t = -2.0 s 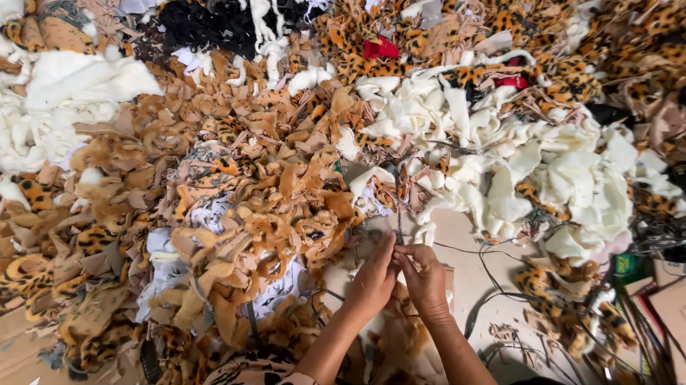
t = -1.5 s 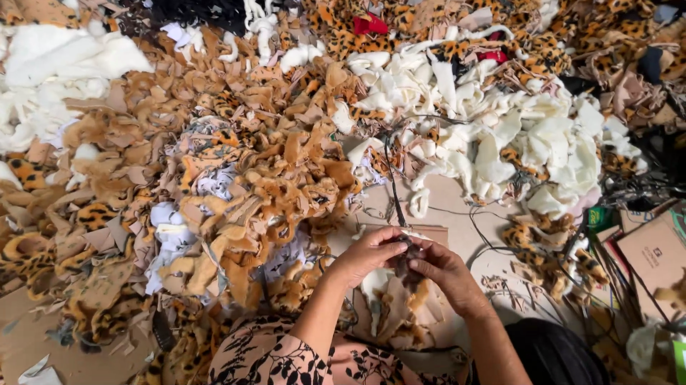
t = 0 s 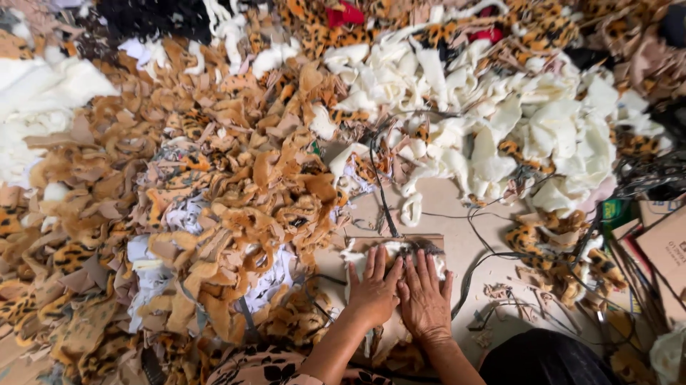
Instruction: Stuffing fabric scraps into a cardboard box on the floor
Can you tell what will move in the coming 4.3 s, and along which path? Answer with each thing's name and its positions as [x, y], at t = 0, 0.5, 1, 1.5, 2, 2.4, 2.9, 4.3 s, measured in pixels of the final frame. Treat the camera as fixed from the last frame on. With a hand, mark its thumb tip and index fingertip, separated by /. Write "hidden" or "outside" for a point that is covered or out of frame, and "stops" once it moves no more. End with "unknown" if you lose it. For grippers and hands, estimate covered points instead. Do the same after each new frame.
small white fur scrap: [345, 159] [345, 159] [345, 159] [375, 169] [308, 187] [313, 184] [345, 198] [395, 275]
leopard-print fur scrap: hidden hidden hidden hidden [334, 212] [353, 168] stops
tangle of lavender fabric strands: [353, 181] [353, 181] [356, 183] [360, 185] [364, 188] [381, 138] [369, 149] [369, 149]
left hand: [398, 295]/[400, 258] [375, 254]/[368, 219] [368, 241]/[355, 206] [361, 237]/[324, 193] [299, 224]/[276, 195] [305, 220]/[300, 200] [322, 223]/[317, 202] [360, 271]/[364, 249]
right hand: [402, 283]/[408, 256] [395, 247]/[394, 226] [356, 174]/[346, 159] [382, 174]/[385, 165] [355, 228]/[351, 226] [413, 169]/[404, 169] [358, 197]/[353, 187] [427, 266]/[433, 287]

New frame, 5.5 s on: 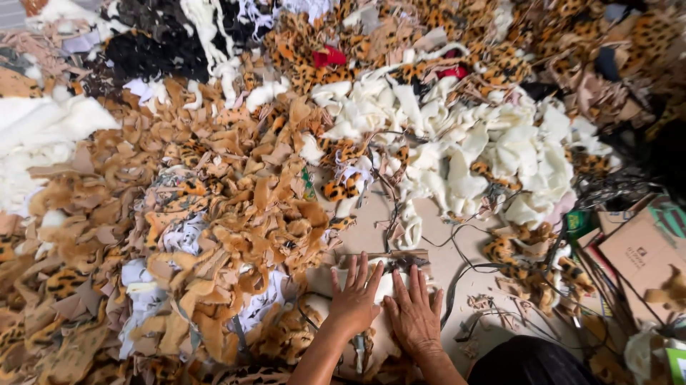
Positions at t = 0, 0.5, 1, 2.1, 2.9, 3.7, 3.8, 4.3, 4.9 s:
long white fur scrap: [432, 187] [432, 187] [432, 190] [395, 261] [353, 382] [358, 382] outside outside outside
left hand: [379, 307]/[380, 262] [406, 241]/[415, 211] [398, 238]/[398, 211] [391, 341]/[401, 316] outside/[348, 378] outside/[353, 376] outside/[352, 383] outside outside
right hand: [385, 296]/[395, 269] [415, 220]/[417, 199] [449, 194]/[456, 178] [400, 279]/[404, 235] [369, 375]/[377, 371] outside/[379, 350] outside/[371, 334] outside outside

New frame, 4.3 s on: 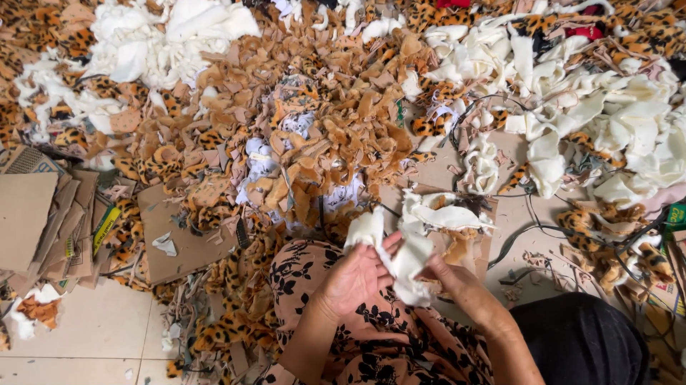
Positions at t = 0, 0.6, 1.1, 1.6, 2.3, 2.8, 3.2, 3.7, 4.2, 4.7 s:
long white fur scrap: [399, 260] [424, 276] [440, 240] [385, 265] [455, 227] [481, 206] [452, 239] [449, 229] [450, 238] [452, 214]
left hand: [362, 242]/[390, 253] [388, 248]/[396, 248] [410, 244]/[411, 261] [371, 234]/[391, 227] [405, 272]/[411, 270] [401, 260]/[407, 243] [417, 277]/[430, 252] [427, 299]/[438, 262] [432, 283]/[439, 260] [417, 308]/[442, 274]
right hand: [438, 258]/[413, 281] [427, 276]/[418, 278] [454, 235]/[450, 241] [415, 278]/[402, 277] [479, 214]/[472, 222] [475, 237]/[476, 234] [461, 289]/[448, 289] [447, 273]/[451, 240] [477, 274]/[464, 255] [442, 236]/[463, 217]

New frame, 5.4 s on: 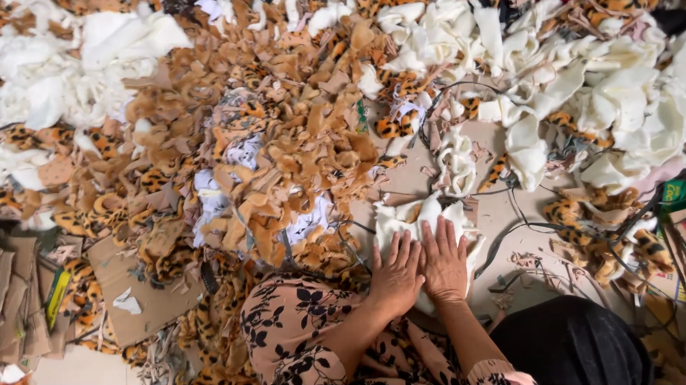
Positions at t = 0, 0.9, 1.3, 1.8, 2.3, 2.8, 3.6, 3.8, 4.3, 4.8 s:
crumpled white fur strip: [457, 160] [457, 160] [457, 160] [451, 158] [438, 226] [404, 244] [426, 211] [426, 211] [426, 211] hidden
left hand: [424, 275]/[418, 242] [436, 232]/[436, 203] [428, 222]/[421, 194] [428, 212]/[422, 183] [389, 195]/[390, 178] [382, 211]/[385, 193] [428, 242]/[421, 214] [430, 246]/[424, 217] [449, 231]/[447, 199] [449, 230]/[449, 198]
right hand: [420, 250]/[425, 221] [413, 255]/[432, 220] [451, 187]/[456, 174] [463, 159]/[466, 155] [477, 238]/[491, 233] [416, 286]/[419, 273] [407, 267]/[412, 235] [408, 272]/[416, 238] [474, 219]/[480, 200] [527, 168]/[530, 153]

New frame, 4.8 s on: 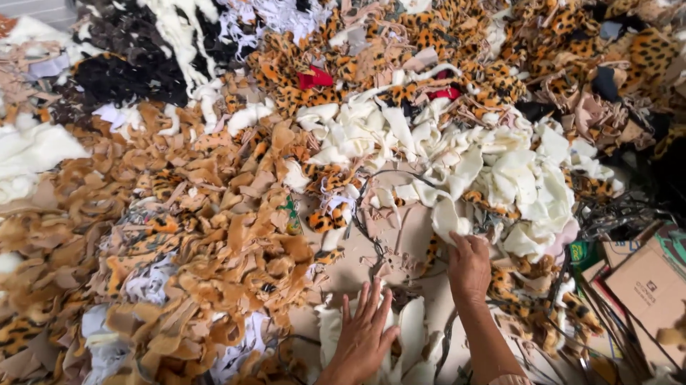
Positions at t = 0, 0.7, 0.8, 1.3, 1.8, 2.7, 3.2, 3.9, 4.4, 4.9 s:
broad white fur scrap: [450, 221] [369, 348] [361, 350] [365, 348] [367, 346] [371, 342] [383, 356] stops
left hand: [397, 328]/[390, 290] [328, 326]/[326, 296] [330, 337]/[329, 302] [329, 351]/[336, 328] [333, 355]/[341, 354] [345, 349]/[341, 357] [371, 377]/[374, 336] outside outside [392, 357]/[372, 313]
right hand: [455, 247]/[454, 232] outside/[383, 373] outside/[378, 364] outside/[372, 383] outside/[359, 371] outside/[355, 352] outside outside outside/[365, 373] outside/[373, 345]

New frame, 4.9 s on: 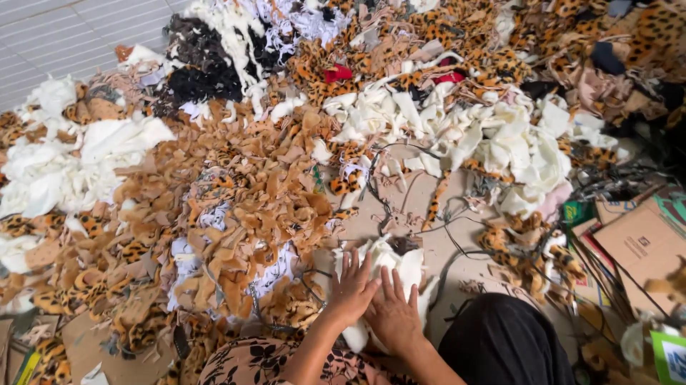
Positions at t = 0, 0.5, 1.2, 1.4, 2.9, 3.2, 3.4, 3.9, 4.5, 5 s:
leopard-print fur scrap: [344, 184] [344, 184] [342, 211] [324, 227] [306, 257] [334, 317] [341, 331] [350, 264] [362, 295] [339, 254]
tangle of lavender fabric strands: [356, 169] [356, 169] [352, 193] [344, 205] [337, 229] stops
left hand: [380, 278]/[368, 250] [359, 211]/[349, 190] [336, 205]/[337, 198] [315, 230]/[317, 213] [287, 315]/[295, 303] [326, 313]/[336, 305] [336, 324]/[344, 315] [328, 302]/[336, 293] [343, 317]/[348, 306] [330, 309]/[338, 299]
right hand: [361, 307]/[370, 276] [368, 214]/[366, 192] [346, 223]/[349, 220] [331, 233]/[330, 241] [318, 263]/[322, 251] [341, 339]/[335, 328] [345, 321]/[345, 317] [349, 274]/[347, 260] [358, 289]/[366, 272] [361, 272]/[352, 262]

